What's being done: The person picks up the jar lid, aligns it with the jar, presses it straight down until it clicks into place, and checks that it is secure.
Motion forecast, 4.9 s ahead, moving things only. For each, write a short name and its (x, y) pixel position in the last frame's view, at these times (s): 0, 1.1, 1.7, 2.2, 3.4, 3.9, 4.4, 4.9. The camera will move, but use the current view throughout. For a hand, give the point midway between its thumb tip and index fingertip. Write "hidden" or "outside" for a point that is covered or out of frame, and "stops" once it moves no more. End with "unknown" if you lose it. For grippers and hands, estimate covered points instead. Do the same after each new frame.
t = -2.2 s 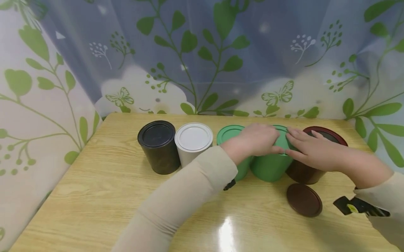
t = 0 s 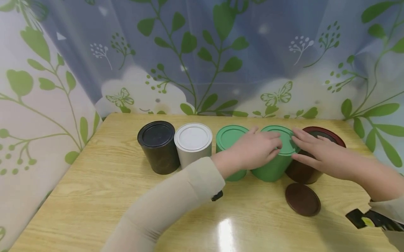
dark red round jar lid: (302, 200) (302, 200) (304, 200) (308, 201) (318, 196) (323, 187) (327, 179) (331, 172)
left hand: (276, 150) (288, 189) (291, 198) (297, 203) (307, 201) (311, 195) (316, 188) (321, 179)

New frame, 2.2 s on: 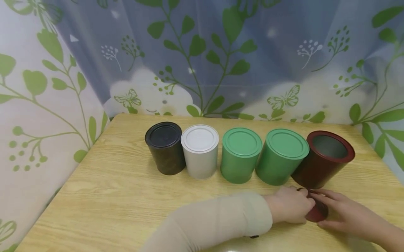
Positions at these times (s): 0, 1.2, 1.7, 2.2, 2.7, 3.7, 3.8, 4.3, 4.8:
dark red round jar lid: (314, 206) (325, 201) (330, 192) (336, 184) (340, 177) (330, 155) (330, 153) (330, 148) (331, 145)
left hand: (303, 208) (314, 206) (318, 199) (324, 193) (329, 184) (328, 163) (326, 162) (323, 160) (321, 158)
right hand: (307, 205) (320, 200) (325, 193) (331, 187) (338, 183) (336, 163) (334, 162) (333, 156) (328, 154)

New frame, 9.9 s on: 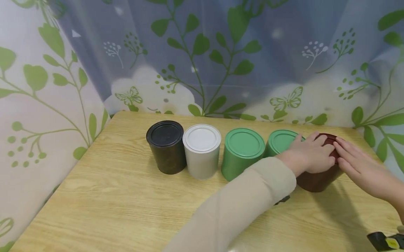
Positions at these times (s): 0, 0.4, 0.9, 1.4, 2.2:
left hand: (329, 151) (329, 155) (326, 158) (310, 180) (260, 183)
right hand: (329, 149) (330, 149) (331, 149) (332, 148) (303, 172)

